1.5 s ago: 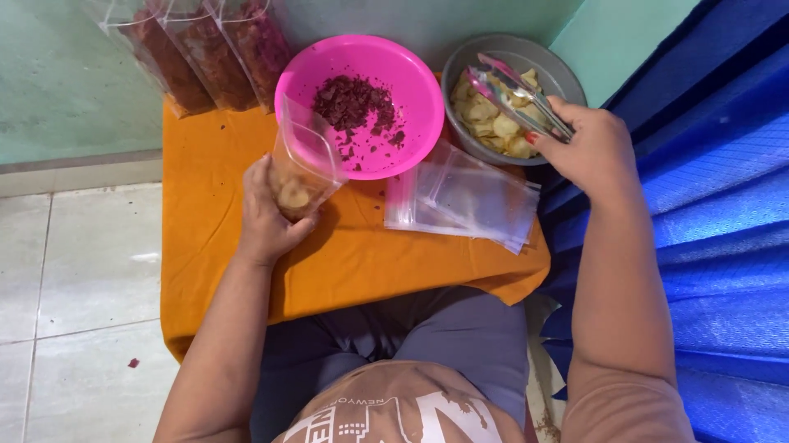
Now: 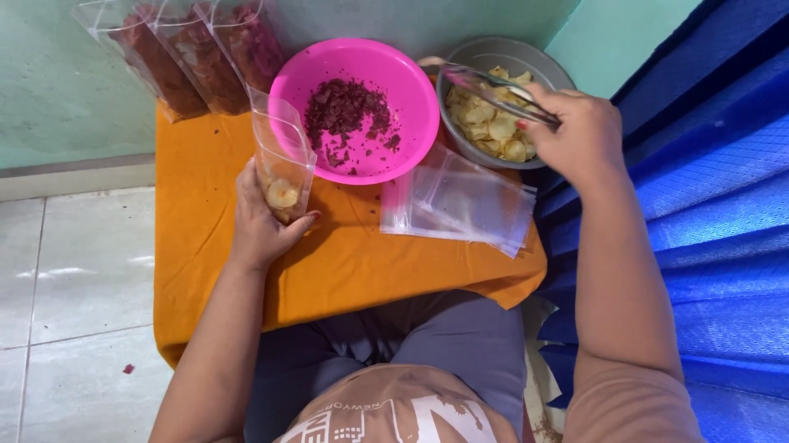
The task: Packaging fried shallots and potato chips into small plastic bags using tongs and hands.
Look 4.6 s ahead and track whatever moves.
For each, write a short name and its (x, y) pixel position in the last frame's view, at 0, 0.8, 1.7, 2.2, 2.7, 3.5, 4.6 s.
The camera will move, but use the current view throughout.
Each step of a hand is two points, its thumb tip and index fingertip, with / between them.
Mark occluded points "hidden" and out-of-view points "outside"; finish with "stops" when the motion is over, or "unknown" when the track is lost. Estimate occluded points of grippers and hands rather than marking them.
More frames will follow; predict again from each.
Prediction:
clear zip bag with potato chips: (284, 166) (289, 172) (245, 152) (228, 165) (244, 159) (266, 183) (280, 185)
metal tongs: (498, 94) (359, 125) (457, 194) (467, 186) (458, 193) (453, 195) (453, 196)
small bunch of potato chips: (432, 63) (295, 141) hidden hidden hidden hidden hidden
left hand: (321, 216)/(255, 158) (317, 220)/(257, 161) (254, 211)/(234, 162) (274, 201)/(240, 164) (292, 206)/(264, 184) (291, 206)/(276, 191) (308, 224)/(298, 206)
right hand: (536, 123)/(528, 89) (407, 115)/(390, 102) (467, 220)/(478, 184) (465, 213)/(488, 184) (456, 215)/(481, 190) stops

